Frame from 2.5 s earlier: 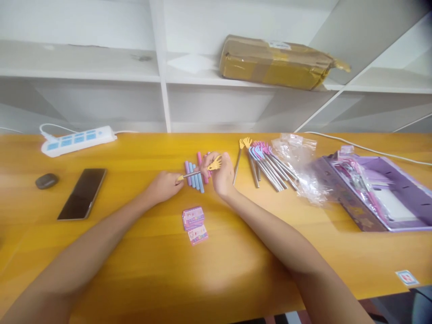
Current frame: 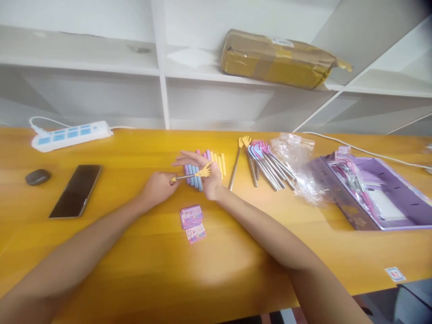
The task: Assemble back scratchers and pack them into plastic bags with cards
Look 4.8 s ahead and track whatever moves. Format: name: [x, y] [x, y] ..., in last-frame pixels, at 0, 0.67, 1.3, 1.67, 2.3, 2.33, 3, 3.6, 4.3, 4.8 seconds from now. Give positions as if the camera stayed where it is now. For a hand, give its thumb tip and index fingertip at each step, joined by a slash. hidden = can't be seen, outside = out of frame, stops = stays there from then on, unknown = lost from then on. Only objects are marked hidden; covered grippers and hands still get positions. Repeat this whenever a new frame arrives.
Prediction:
yellow back scratcher with handle: [184, 176] [179, 168] [180, 174] [181, 162] [207, 157] [206, 157] [218, 145] [208, 200] [201, 191] [190, 185]
clear plastic bag: hidden hidden [316, 176] [327, 168] [154, 115] [158, 127] [169, 165] [161, 152] stops
left hand: [174, 181]/[168, 189] [172, 175]/[161, 179] [175, 178]/[165, 182] [178, 173]/[176, 169] unknown
right hand: [214, 162]/[177, 154] [206, 169]/[206, 171] [305, 163]/[318, 172] [338, 149]/[335, 152] [186, 169]/[187, 171] [184, 170]/[185, 172] [209, 140]/[204, 149] [202, 200]/[211, 204] [196, 193]/[204, 197] [196, 194]/[203, 195]

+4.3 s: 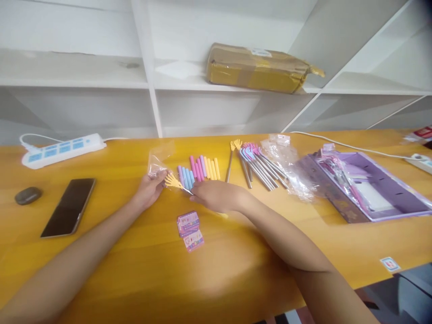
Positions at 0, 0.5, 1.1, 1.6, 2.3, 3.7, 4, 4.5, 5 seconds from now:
yellow back scratcher with handle: [196, 197] [185, 192] [177, 185] [169, 178] [163, 174] [159, 167] [159, 168] [156, 165] [155, 167]
clear plastic bag: [159, 162] [157, 162] [153, 164] [139, 158] [147, 158] [156, 165] [154, 161] [147, 156] [148, 160]
left hand: [167, 172]/[167, 173] [165, 170]/[165, 172] [166, 170]/[165, 175] [164, 169]/[164, 172] [171, 175]/[172, 180] [176, 180]/[178, 182] [178, 184]/[179, 186] [180, 188]/[178, 186] [182, 190]/[181, 187]
right hand: [192, 200]/[200, 203] [191, 201]/[199, 201] [193, 203]/[204, 206] [193, 203]/[202, 203] [189, 202]/[196, 195] [191, 195]/[183, 193] [183, 189]/[183, 189] [181, 185]/[185, 184] [187, 184]/[193, 173]

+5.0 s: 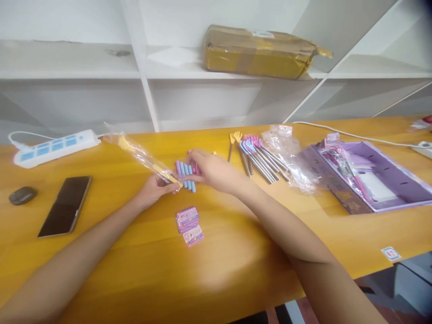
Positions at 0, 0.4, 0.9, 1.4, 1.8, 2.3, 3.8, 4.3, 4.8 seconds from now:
yellow back scratcher with handle: [150, 163] [152, 162] [152, 162] [159, 164] [164, 163] [155, 168] [168, 227] [172, 235] [173, 237]
clear plastic bag: [142, 157] [147, 158] [148, 158] [154, 158] [158, 154] [142, 157] [167, 220] [172, 226] [175, 228]
left hand: [180, 186]/[178, 183] [181, 190]/[179, 186] [182, 191]/[179, 188] [182, 192]/[180, 188] [182, 192]/[180, 186] [180, 186]/[170, 190] [168, 170]/[163, 167] [171, 172]/[163, 172] [169, 171]/[162, 171]
right hand: [184, 180]/[190, 168] [178, 192]/[189, 187] [175, 187]/[191, 188] [178, 187]/[186, 193] [182, 186]/[190, 192] [187, 181]/[193, 188] [197, 223]/[198, 210] [192, 215]/[191, 207] [196, 211]/[200, 214]

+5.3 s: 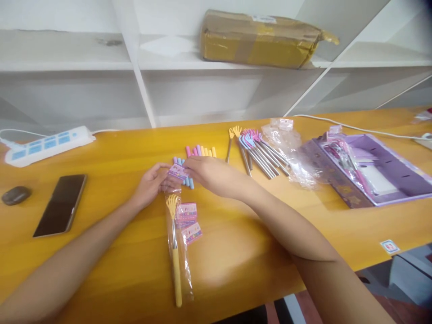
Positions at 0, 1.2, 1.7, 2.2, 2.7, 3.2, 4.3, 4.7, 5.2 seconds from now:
yellow back scratcher with handle: [175, 248] [176, 251] [176, 252] [175, 252] [175, 252] [175, 248] [171, 247] [172, 247] [172, 235]
clear plastic bag: [178, 238] [178, 241] [178, 242] [178, 241] [178, 241] [177, 239] [174, 238] [174, 238] [174, 229]
pink printed card: [178, 173] [176, 173] [174, 174] [174, 176] [173, 180] [172, 184] [174, 184] [175, 185] [170, 179]
left hand: [172, 171]/[171, 170] [170, 175]/[174, 171] [171, 176]/[175, 170] [169, 174]/[174, 169] [169, 175]/[173, 169] [169, 172]/[174, 168] [169, 170]/[174, 167] [169, 169]/[174, 168] [181, 187]/[180, 180]
right hand: [186, 172]/[190, 176] [189, 173]/[177, 168] [180, 170]/[179, 168] [181, 172]/[178, 170] [185, 177]/[169, 171] [180, 180]/[171, 176] [179, 173]/[182, 163] [178, 174]/[179, 172] [179, 181]/[180, 183]

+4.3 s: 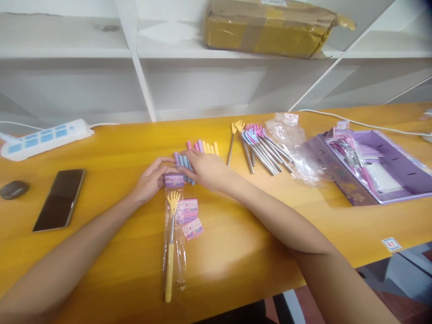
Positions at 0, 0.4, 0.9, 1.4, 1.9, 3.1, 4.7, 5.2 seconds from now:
yellow back scratcher with handle: [171, 243] [172, 243] [172, 231] [170, 235] [170, 232] [180, 200] hidden [396, 171]
clear plastic bag: [174, 234] [175, 234] [174, 225] [172, 227] [172, 225] [178, 189] hidden [394, 166]
pink printed card: [174, 180] [176, 180] [171, 174] [171, 175] [172, 170] [175, 133] hidden hidden
left hand: [170, 165]/[174, 162] [169, 164]/[175, 164] [182, 183]/[181, 175] [181, 186]/[180, 176] [177, 173]/[179, 174] unknown
right hand: [179, 169]/[183, 159] [178, 170]/[180, 168] [180, 176]/[180, 178] [182, 179]/[183, 180] [179, 183]/[182, 182] [179, 201]/[178, 195] [383, 101]/[364, 97] [231, 143]/[235, 144]

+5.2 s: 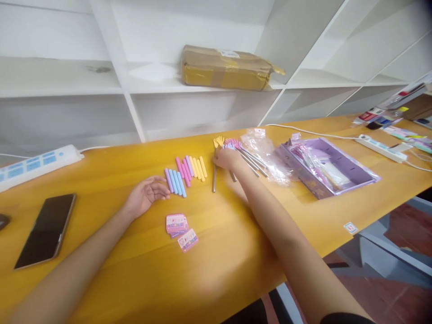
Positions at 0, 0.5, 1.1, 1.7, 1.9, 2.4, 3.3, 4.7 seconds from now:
yellow claw on telescopic metal rod: [215, 167] [215, 158] [210, 159] [183, 174] [195, 149] [222, 128] [212, 134] [192, 160]
yellow handle sleeve: [204, 167] [204, 167] [201, 168] [170, 182] [171, 182] [173, 184] [174, 187] [175, 189]
left hand: [156, 179]/[164, 182] [157, 180]/[164, 183] [164, 184]/[168, 185] [174, 192]/[174, 200] [173, 192]/[175, 199] [174, 194]/[173, 202] [174, 194]/[173, 205] [175, 196]/[172, 207]
right hand: [215, 157]/[219, 158] [210, 152]/[212, 154] [199, 156]/[207, 160] [172, 166]/[180, 179] [191, 140]/[192, 162] [228, 110]/[213, 132] [201, 135]/[197, 154] [205, 132]/[197, 145]

